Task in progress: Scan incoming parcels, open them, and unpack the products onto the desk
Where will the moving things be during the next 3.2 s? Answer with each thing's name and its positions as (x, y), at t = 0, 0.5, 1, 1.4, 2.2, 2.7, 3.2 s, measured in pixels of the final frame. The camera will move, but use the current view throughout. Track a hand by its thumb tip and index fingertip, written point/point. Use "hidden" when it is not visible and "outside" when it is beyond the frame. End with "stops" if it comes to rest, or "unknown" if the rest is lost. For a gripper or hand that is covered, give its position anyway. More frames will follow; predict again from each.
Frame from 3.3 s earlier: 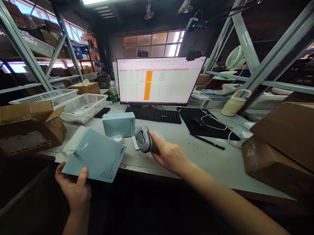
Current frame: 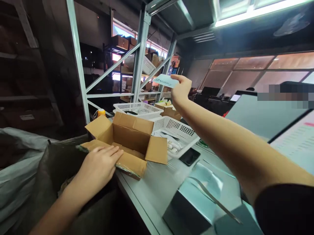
light blue box with loose plastic wrap: (196, 201) (196, 201) (196, 201) (196, 201) (171, 184) outside outside
blue and white beauty box: (238, 223) (238, 223) (238, 223) (238, 223) (251, 234) outside outside
left hand: (112, 162)/(125, 153) (110, 160)/(118, 151) (113, 144)/(122, 138) (125, 155)/(126, 130) (169, 190)/(137, 162) unknown

